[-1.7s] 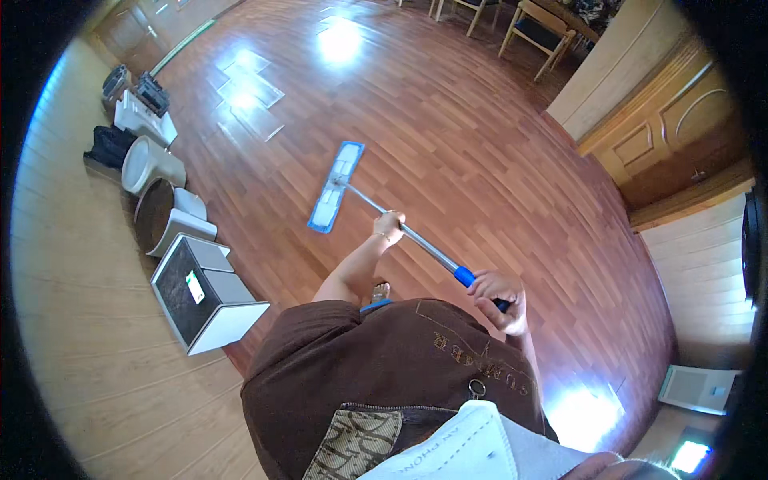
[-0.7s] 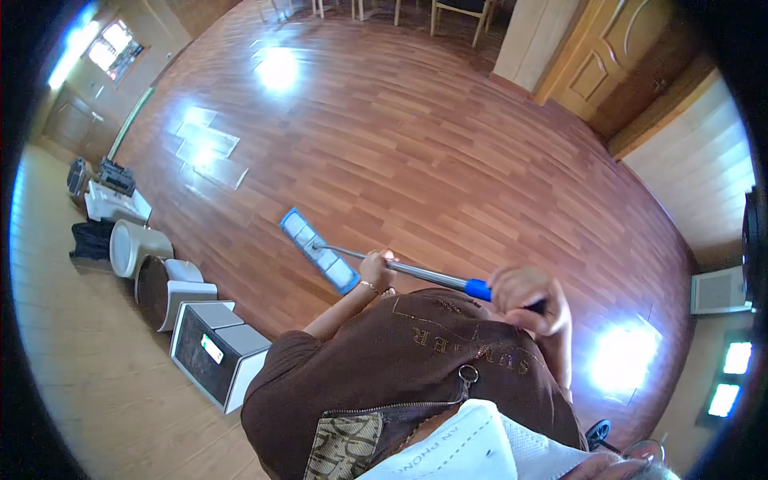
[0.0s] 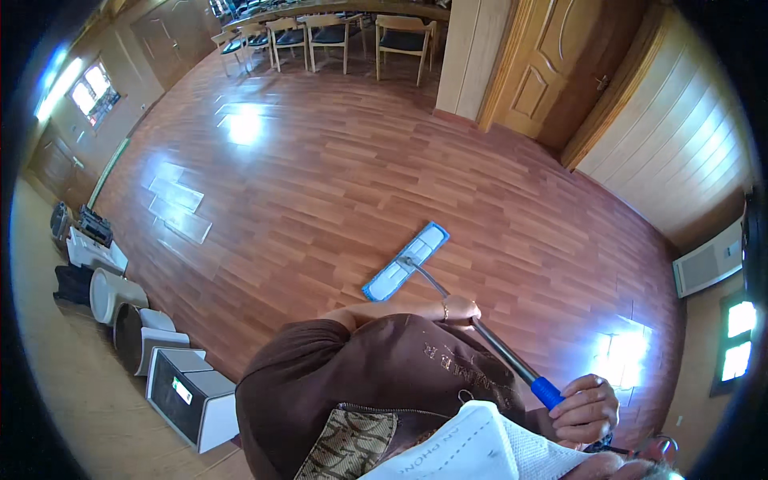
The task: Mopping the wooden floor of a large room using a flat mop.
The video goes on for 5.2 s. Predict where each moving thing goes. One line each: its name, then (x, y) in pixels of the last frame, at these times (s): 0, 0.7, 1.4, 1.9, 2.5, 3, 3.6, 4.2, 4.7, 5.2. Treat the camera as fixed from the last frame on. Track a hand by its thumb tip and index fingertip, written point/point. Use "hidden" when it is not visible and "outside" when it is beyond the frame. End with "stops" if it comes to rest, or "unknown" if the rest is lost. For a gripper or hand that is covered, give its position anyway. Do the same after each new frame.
flat mop with blue head and metal handle: (445, 295) (365, 228) (282, 252) (252, 292) (288, 253) (362, 209) (396, 187) (332, 163) (285, 189) (287, 164)
left hand: (469, 330)/(466, 324) (398, 251)/(397, 251) (300, 258)/(296, 259) (267, 298)/(262, 302) (301, 268)/(295, 272) (375, 230)/(369, 229) (436, 247)/(426, 238) (366, 193)/(356, 192) (296, 205)/(293, 205) (308, 186)/(296, 190)
right hand: (555, 449)/(559, 434) (444, 304)/(448, 296) (322, 270)/(323, 267) (293, 280)/(293, 277) (335, 230)/(338, 225) (394, 246)/(391, 226) (429, 238)/(430, 237) (357, 182)/(359, 176) (308, 180)/(305, 176) (300, 134)/(297, 131)

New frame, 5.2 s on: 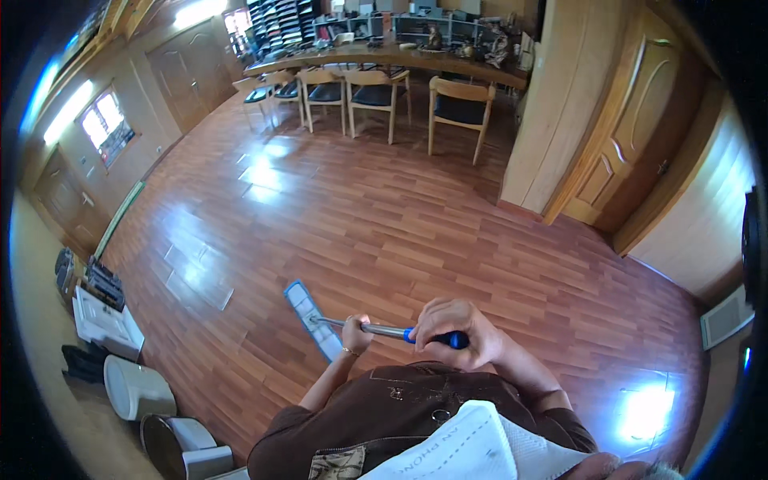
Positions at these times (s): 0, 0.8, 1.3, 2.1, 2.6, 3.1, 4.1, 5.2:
flat mop with blue head and metal handle: (368, 328) (450, 318) (404, 348) (528, 347) (513, 360) (474, 337) (377, 262) (363, 316)
left hand: (377, 324)/(363, 330) (355, 340)/(362, 311) (337, 415)/(321, 400) (517, 344)/(521, 335) (530, 348)/(534, 345) (452, 311)/(452, 309) (411, 277)/(401, 275) (398, 343)/(390, 351)
right hand: (427, 349)/(424, 346) (396, 366)/(394, 346) (388, 352)/(396, 345) (506, 353)/(512, 353) (508, 382)/(511, 382) (476, 358)/(483, 358) (369, 284)/(371, 276) (355, 334)/(357, 330)

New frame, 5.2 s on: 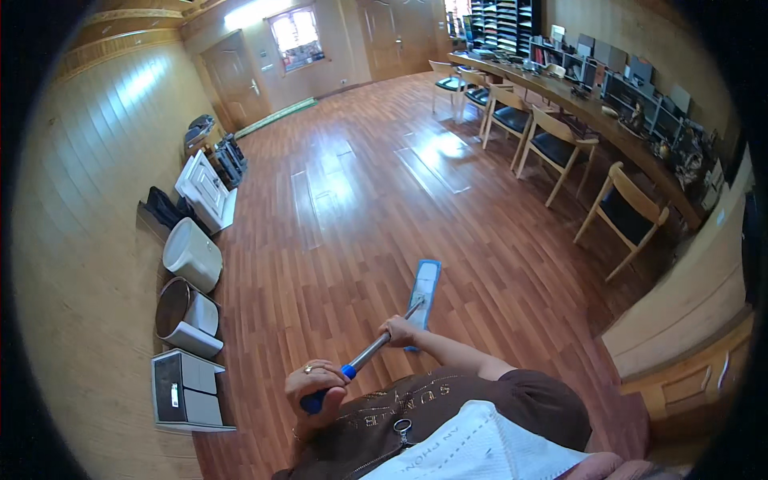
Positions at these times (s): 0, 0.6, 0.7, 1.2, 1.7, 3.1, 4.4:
flat mop with blue head and metal handle: (384, 338) (434, 366) (448, 372) (500, 425) outside (412, 433) outside
left hand: (347, 388)/(342, 387) (359, 407)/(362, 406) (373, 406)/(377, 405) (444, 446)/(447, 447) outside outside outside
right hand: (382, 342)/(387, 340) (437, 362)/(443, 360) (447, 367)/(454, 364) (499, 410)/(498, 413) outside (414, 408)/(429, 409) outside

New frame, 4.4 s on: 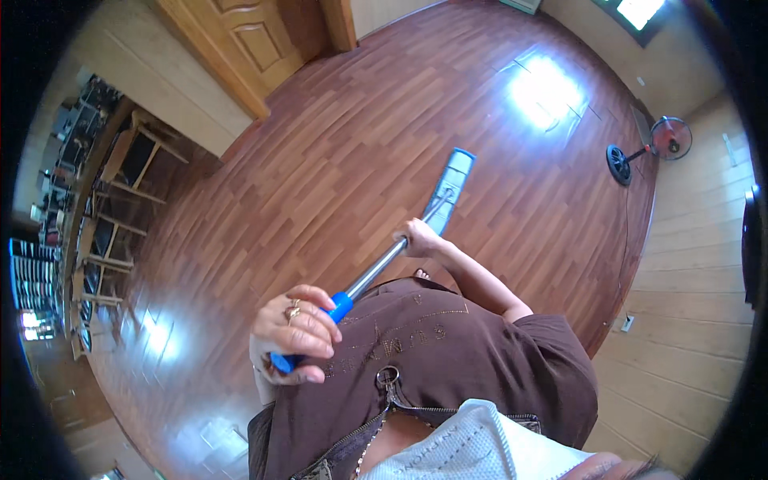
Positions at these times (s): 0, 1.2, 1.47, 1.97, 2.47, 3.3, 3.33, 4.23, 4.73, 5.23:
flat mop with blue head and metal handle: (401, 245) (472, 167) (422, 153) (325, 173) (301, 175) (368, 91) (372, 90) (405, 113) (380, 166) (417, 158)
left hand: (330, 381)/(328, 355) (435, 166)/(431, 160) (397, 187)/(388, 183) (345, 205)/(341, 197) (333, 173)/(328, 176) (359, 103)/(359, 101) (366, 99)/(365, 96) (392, 127)/(390, 124) (447, 200)/(412, 189) (454, 202)/(430, 195)
right hand: (402, 250)/(402, 246) (466, 185)/(465, 182) (420, 177)/(421, 172) (331, 202)/(326, 194) (305, 203)/(303, 201) (369, 117)/(367, 115) (375, 113)/(374, 110) (400, 144)/(403, 138) (374, 202)/(373, 193) (402, 192)/(398, 186)

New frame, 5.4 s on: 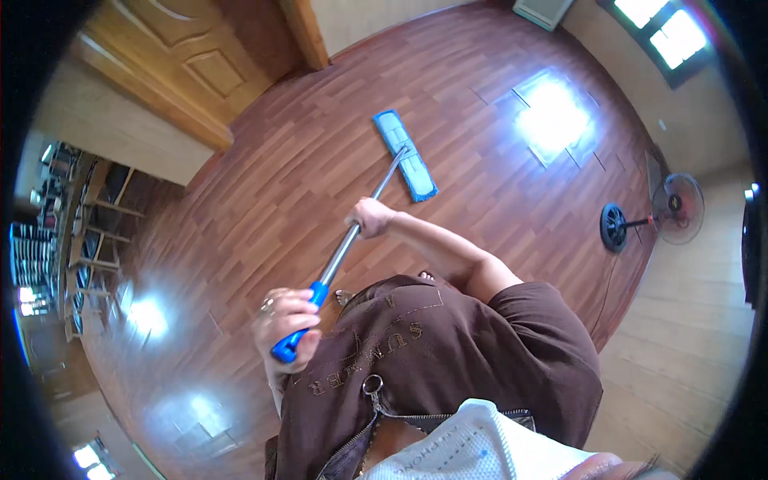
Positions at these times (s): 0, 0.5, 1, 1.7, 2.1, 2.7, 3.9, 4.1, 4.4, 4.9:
flat mop with blue head and metal handle: (354, 230) (468, 211) (490, 259) (415, 305) (371, 345) (346, 409) (555, 299) (564, 318) (564, 344) (551, 353)
left hand: (323, 335)/(316, 324) (432, 280)/(435, 269) (439, 303)/(442, 294) (388, 408)/(386, 407) (397, 439)/(389, 443) outside (530, 360)/(535, 353) (539, 364)/(547, 360) (547, 372)/(555, 365) (544, 398)/(553, 393)
right hand: (357, 238)/(358, 230) (456, 215)/(457, 213) (475, 258)/(479, 259) (413, 283)/(417, 277) (364, 319)/(369, 307) (356, 388)/(345, 369) (529, 278)/(536, 283) (540, 297)/(545, 302) (542, 320)/(544, 330) (522, 324)/(525, 332)

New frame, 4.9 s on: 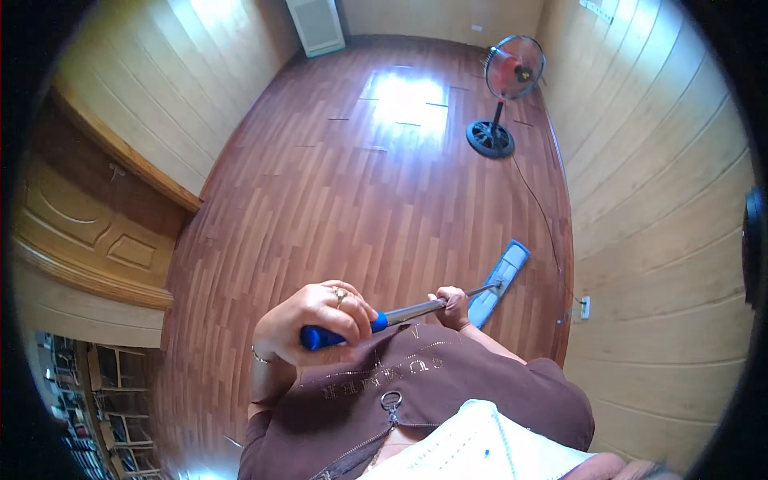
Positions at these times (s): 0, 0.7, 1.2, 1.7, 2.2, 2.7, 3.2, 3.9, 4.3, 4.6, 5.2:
flat mop with blue head and metal handle: (437, 305) (348, 272) (445, 297) (447, 295) (377, 362) (385, 436) (412, 461) (469, 464) (496, 454) (474, 450) (389, 400)
left hand: (355, 358)/(354, 347) (399, 399)/(360, 380) (459, 284)/(443, 279) (463, 276)/(453, 276) (385, 323)/(381, 330) (375, 388)/(380, 403) (398, 418)/(410, 426) (455, 440)/(465, 441) (483, 438)/(493, 439) (461, 434)/(471, 436) (388, 374)/(389, 382)
right hand: (428, 297)/(440, 302) (344, 305)/(357, 299) (605, 339)/(607, 246) (620, 297)/(616, 268) (503, 362)/(470, 339) (502, 417)/(441, 440) (454, 393)/outside (448, 453)/(435, 462) (477, 435)/(470, 442) (451, 427)/(443, 434) (435, 281)/(413, 323)

